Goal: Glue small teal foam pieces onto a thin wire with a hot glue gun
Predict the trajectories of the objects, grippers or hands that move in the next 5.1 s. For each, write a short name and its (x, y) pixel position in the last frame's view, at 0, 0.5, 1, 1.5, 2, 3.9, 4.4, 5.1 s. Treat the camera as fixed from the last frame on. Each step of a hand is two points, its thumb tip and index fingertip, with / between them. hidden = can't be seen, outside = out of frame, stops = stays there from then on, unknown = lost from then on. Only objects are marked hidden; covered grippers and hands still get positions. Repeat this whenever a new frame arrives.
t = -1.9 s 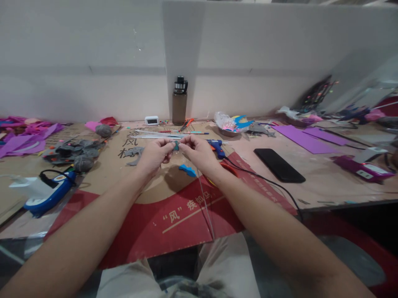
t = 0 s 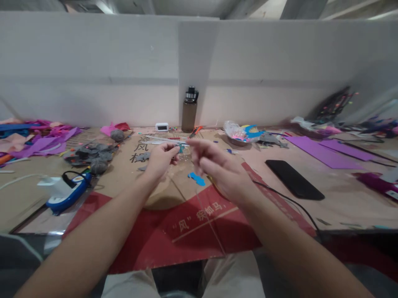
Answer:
blue hot glue gun: (226, 156) (226, 156) (221, 154) (215, 139) (207, 145) hidden (226, 158) (226, 158)
left hand: (180, 147)/(179, 149) (180, 147)/(178, 149) (178, 146)/(177, 146) (179, 148)/(177, 148) (179, 149)/(177, 151) (179, 147)/(176, 147) (178, 147)/(178, 145) (188, 152)/(188, 149)
right hand: (201, 158)/(187, 143) (200, 222)/(190, 231) (221, 160)/(226, 162) (211, 155)/(210, 146) (205, 157)/(201, 148) unknown

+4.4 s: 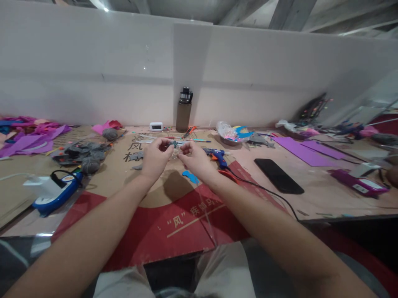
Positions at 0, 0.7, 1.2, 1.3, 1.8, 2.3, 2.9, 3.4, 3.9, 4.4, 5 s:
thin wire with teal and gray foam piece: (175, 145) (182, 148) (184, 149) (184, 150) (183, 149) (181, 150) (184, 152) stops
left hand: (174, 146)/(173, 144) (183, 151)/(183, 148) (184, 151)/(187, 150) (185, 151)/(187, 149) (185, 151)/(186, 152) (182, 149)/(179, 149) (185, 149)/(182, 149) (184, 149)/(181, 150) (184, 150)/(186, 151) (185, 149)/(184, 152) (187, 149)/(184, 152)
right hand: (178, 154)/(181, 150) (187, 146)/(185, 154) (187, 146)/(187, 158) (187, 146)/(187, 159) (186, 147)/(186, 160) (184, 149)/(188, 151) (186, 149)/(188, 152) stops

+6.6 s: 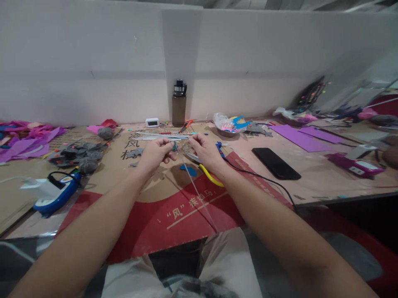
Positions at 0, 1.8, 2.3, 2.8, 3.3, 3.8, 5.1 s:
thin wire with teal and gray foam piece: (175, 147) (168, 141) (168, 140) (167, 140) (168, 142) (169, 142) (167, 140)
blue hot glue gun: (220, 148) (211, 146) (212, 128) (197, 134) (193, 139) (192, 139) (204, 141)
left hand: (177, 143)/(176, 145) (168, 138)/(167, 140) stops
right hand: (191, 139)/(191, 144) (211, 157)/(215, 154) (211, 144)/(212, 138) (195, 146)/(194, 143) (192, 151)/(190, 137) (192, 151)/(190, 141) (205, 143)/(204, 146)

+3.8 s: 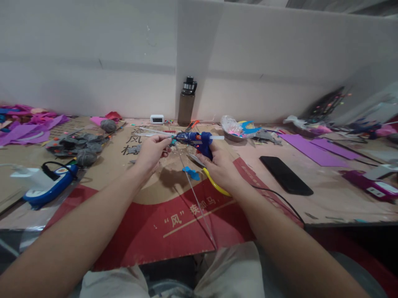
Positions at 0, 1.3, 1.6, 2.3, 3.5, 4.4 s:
blue hot glue gun: (199, 141) (210, 144) (213, 148) (220, 152) stops
left hand: (173, 140)/(171, 141) (173, 137)/(169, 140) (174, 138)/(172, 139) (177, 138)/(176, 138) (179, 144)/(177, 148) (177, 144)/(175, 144)
right hand: (197, 154)/(196, 142) (211, 146)/(211, 149) (215, 149)/(220, 148) (182, 139)/(183, 143) (181, 142)/(183, 146) (182, 146)/(183, 141)

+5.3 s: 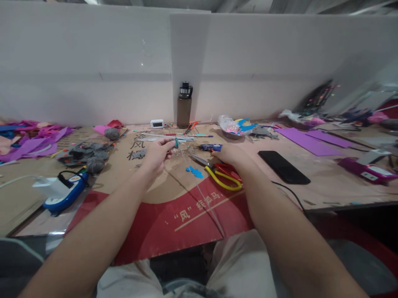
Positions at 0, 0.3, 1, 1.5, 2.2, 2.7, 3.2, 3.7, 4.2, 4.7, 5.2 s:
thin wire with teal and gray foam piece: (176, 143) (174, 143) (170, 143) (171, 144) (171, 143) (170, 143) (174, 143) (180, 145) (186, 146) (184, 146) (188, 148)
blue hot glue gun: (213, 148) (209, 145) (194, 134) (194, 135) (193, 136) (193, 141) (211, 147) (220, 152) stops
left hand: (177, 142)/(176, 141) (175, 143)/(174, 141) (172, 143)/(169, 145) (173, 143)/(170, 145) (173, 143)/(171, 144) (171, 144)/(168, 144) (173, 144)/(172, 143) (180, 146)/(179, 146) (185, 148)/(183, 146) (184, 147)/(183, 145) (189, 150)/(189, 147)

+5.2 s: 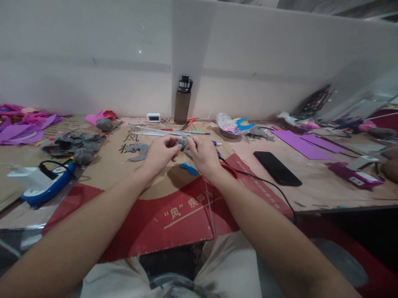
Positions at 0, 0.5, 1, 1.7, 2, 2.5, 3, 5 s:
thin wire with teal and gray foam piece: (183, 144) (183, 144) (183, 144) (186, 146) (186, 146) (182, 142) (185, 146) (172, 137)
left hand: (183, 146)/(184, 143) (184, 146)/(183, 145) (183, 145)/(181, 144) (187, 148)/(188, 144) (189, 147)/(187, 146) (182, 142)/(178, 142) (187, 147)/(186, 143) (174, 138)/(168, 139)
right hand: (189, 138)/(188, 149) (187, 138)/(190, 143) (191, 138)/(192, 143) (188, 136)/(192, 150) (188, 135)/(193, 151) (190, 140)/(190, 141) (189, 137)/(189, 144) unknown

